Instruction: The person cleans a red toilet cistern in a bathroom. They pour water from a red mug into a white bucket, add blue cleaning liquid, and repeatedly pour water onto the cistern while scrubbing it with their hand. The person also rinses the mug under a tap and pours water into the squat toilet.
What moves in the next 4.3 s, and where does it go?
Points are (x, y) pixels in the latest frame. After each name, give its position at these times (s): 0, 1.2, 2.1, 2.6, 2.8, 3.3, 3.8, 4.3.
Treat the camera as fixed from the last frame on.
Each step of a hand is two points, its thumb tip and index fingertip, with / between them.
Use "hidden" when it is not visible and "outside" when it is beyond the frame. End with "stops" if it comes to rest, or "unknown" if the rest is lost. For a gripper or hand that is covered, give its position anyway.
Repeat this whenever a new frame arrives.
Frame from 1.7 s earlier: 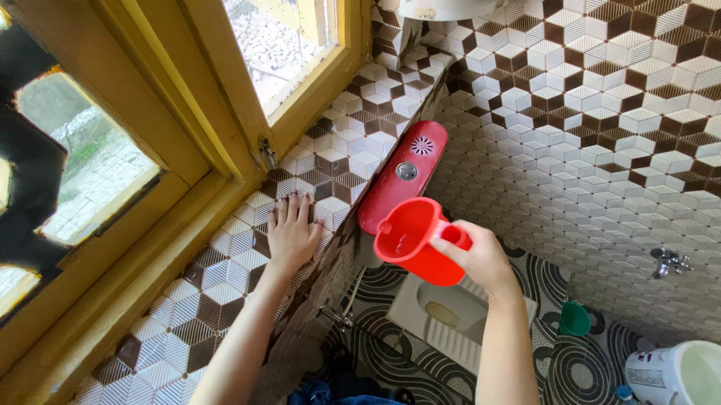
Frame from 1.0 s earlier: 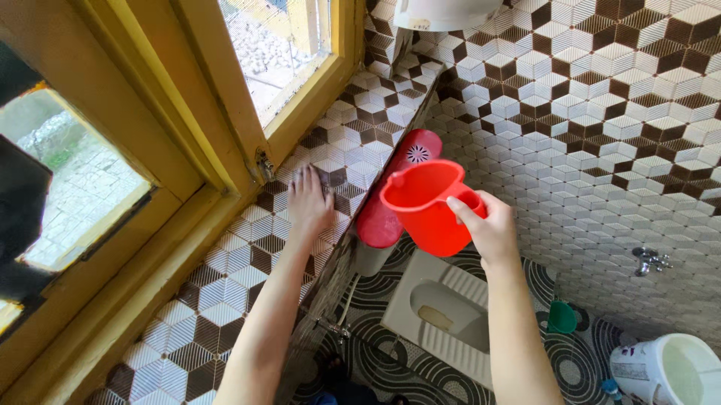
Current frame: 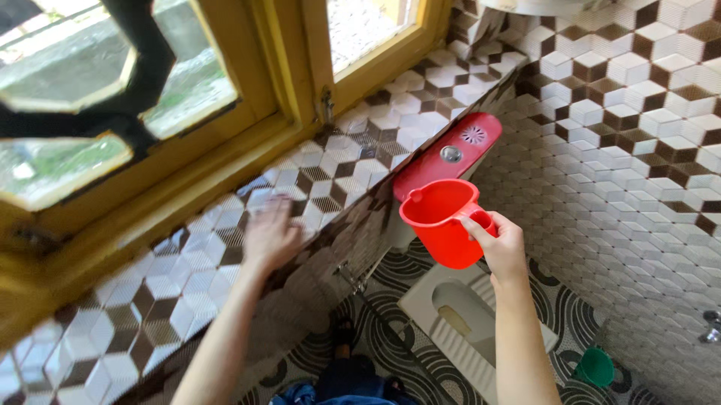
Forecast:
red plastic mug: (445, 222) (398, 222) (439, 233) (529, 339) (520, 288) (523, 281) (493, 240) (490, 235)
left hand: (296, 225)/(282, 198) (338, 224)/(325, 190) (358, 208)/(354, 176) (352, 229)/(333, 192) (389, 203)/(385, 174) (432, 213)/(428, 186) (451, 178)/(449, 152) (453, 187)/(447, 158)
right hand: (466, 220)/(468, 223) (411, 220)/(420, 216) (460, 232)/(463, 237) (535, 323)/(543, 323) (509, 276)/(525, 267) (558, 285)/(553, 283) (518, 256)/(518, 258) (518, 249)/(517, 252)

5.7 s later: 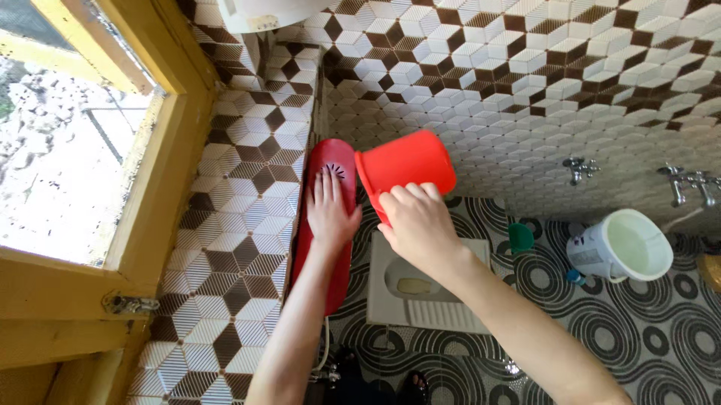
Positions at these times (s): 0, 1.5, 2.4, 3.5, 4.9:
red plastic mug: (406, 170) (510, 281) (260, 171) (209, 183) (209, 183)
left hand: (358, 208)/(330, 172) (342, 193)/(347, 167) (282, 207)/(239, 201) (340, 236)/(330, 204) (333, 242)/(323, 210)
right hand: (380, 228)/(385, 205) (523, 298)/(522, 292) (356, 214)/(350, 185) (358, 203)/(348, 195) (347, 171)/(338, 166)

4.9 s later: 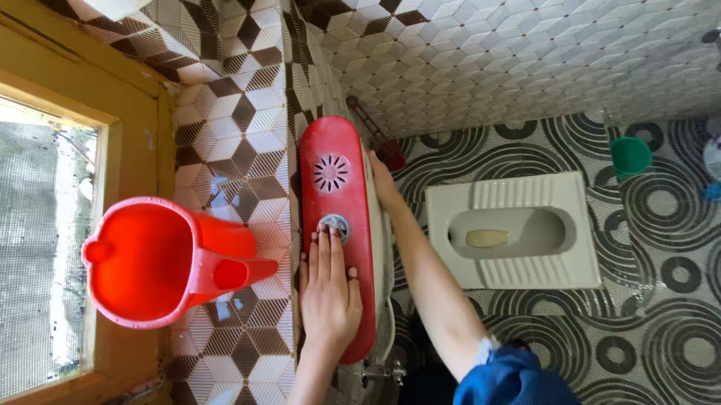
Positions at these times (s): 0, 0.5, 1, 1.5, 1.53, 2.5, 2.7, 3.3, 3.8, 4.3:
left hand: (349, 272)/(329, 232) (352, 268)/(331, 227) (297, 283)/(289, 244) (323, 376)/(316, 339) (322, 377)/(315, 339) (326, 373)/(307, 336) (330, 367)/(310, 332) (295, 379)/(298, 332) outside/(327, 400) outside/(339, 402)
right hand: (367, 150)/(358, 143) (397, 245)/(385, 239) (333, 330)/(327, 287) (313, 196)/(318, 152) (314, 214)/(317, 171) (322, 313)/(312, 269) (322, 221)/(318, 181) (321, 335)/(306, 292) (313, 299)/(308, 250) (386, 313)/(373, 306)

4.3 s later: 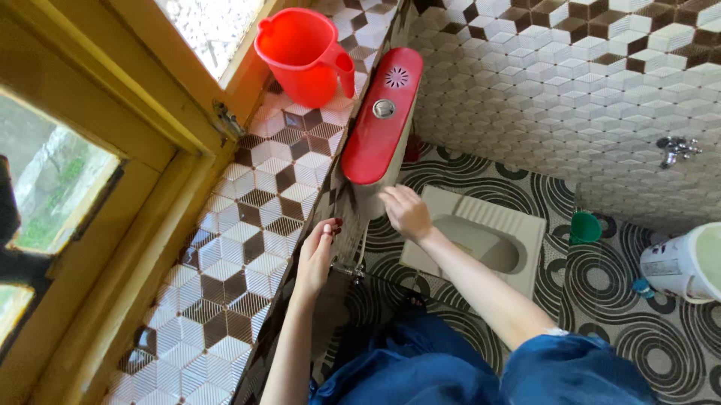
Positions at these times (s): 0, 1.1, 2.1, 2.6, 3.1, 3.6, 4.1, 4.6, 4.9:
red plastic mug: (303, 56) (303, 56) (303, 56) (265, 89) (269, 127) (272, 116) (276, 118) (264, 123) (281, 165)
left hand: (329, 228)/(337, 221) (310, 202)/(281, 176) (314, 119)/(281, 75) (285, 132)/(256, 126) (291, 158)/(261, 156) (295, 148)/(265, 143) (302, 152)/(269, 147) (288, 150)/(257, 152) (299, 203)/(267, 200)
right hand: (385, 197)/(379, 188) (329, 123)/(354, 105) (273, 260)/(274, 254) (333, 107)/(336, 85) (333, 55)/(338, 29) (338, 58)/(357, 37) outside (297, 130)/(296, 103) (301, 145)/(318, 115)

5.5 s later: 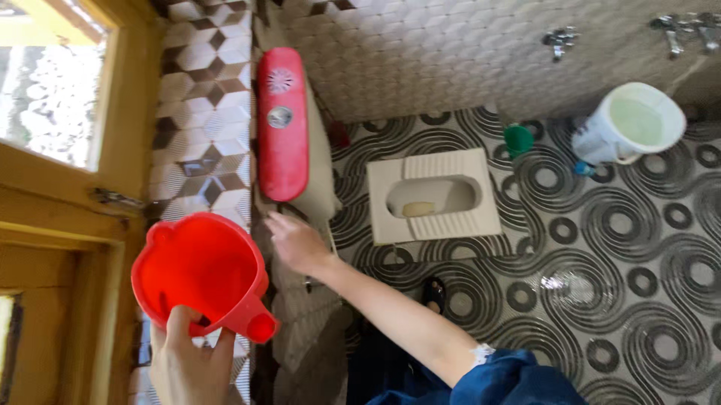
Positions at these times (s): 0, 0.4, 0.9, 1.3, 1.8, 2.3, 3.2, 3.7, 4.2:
red plastic mug: (203, 277) (417, 223) (605, 233) (650, 235) (654, 184) (686, 148) (594, 122) (598, 129) (620, 117)
left hand: (235, 326)/(202, 320) (410, 262)/(405, 249) (598, 262)/(592, 248) (621, 265)/(628, 241) (638, 201)/(647, 175) (630, 169)/(619, 158) (615, 133)/(606, 131) (596, 160)/(589, 160) (551, 144)/(544, 147)
right hand: (276, 237)/(271, 220) (468, 220)/(467, 215) (634, 257)/(593, 260) (650, 255)/(627, 267) (655, 204)/(641, 209) (688, 164)/(693, 177) (606, 142)/(606, 136) (604, 140)/(604, 143) (642, 122)/(638, 128)

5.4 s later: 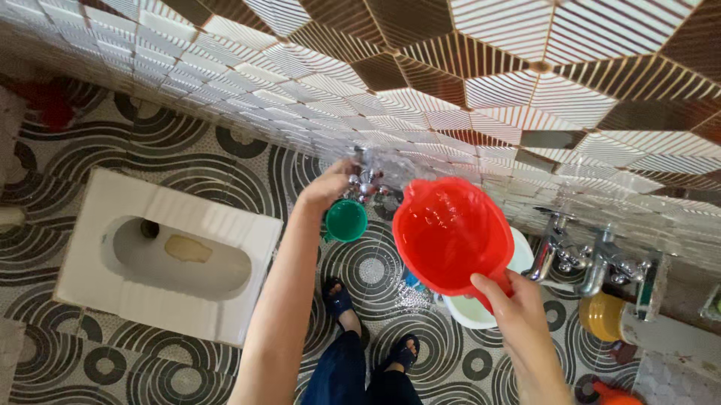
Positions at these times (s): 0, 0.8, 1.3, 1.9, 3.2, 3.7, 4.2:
red plastic mug: (453, 239) (420, 209) (284, 154) (369, 220) (416, 273) (422, 266) (502, 283)
left hand: (365, 182)/(373, 163) (249, 265)/(253, 258) (228, 299)/(232, 287) (209, 379)/(211, 366) outside/(276, 398) (390, 359)/(381, 348) (464, 323)/(453, 305)
right hand: (478, 279)/(473, 275) (452, 256)/(445, 258) (281, 119)/(283, 129) (348, 207)/(351, 206) (376, 269)/(390, 247) (448, 283)/(449, 281) (501, 298)/(514, 293)

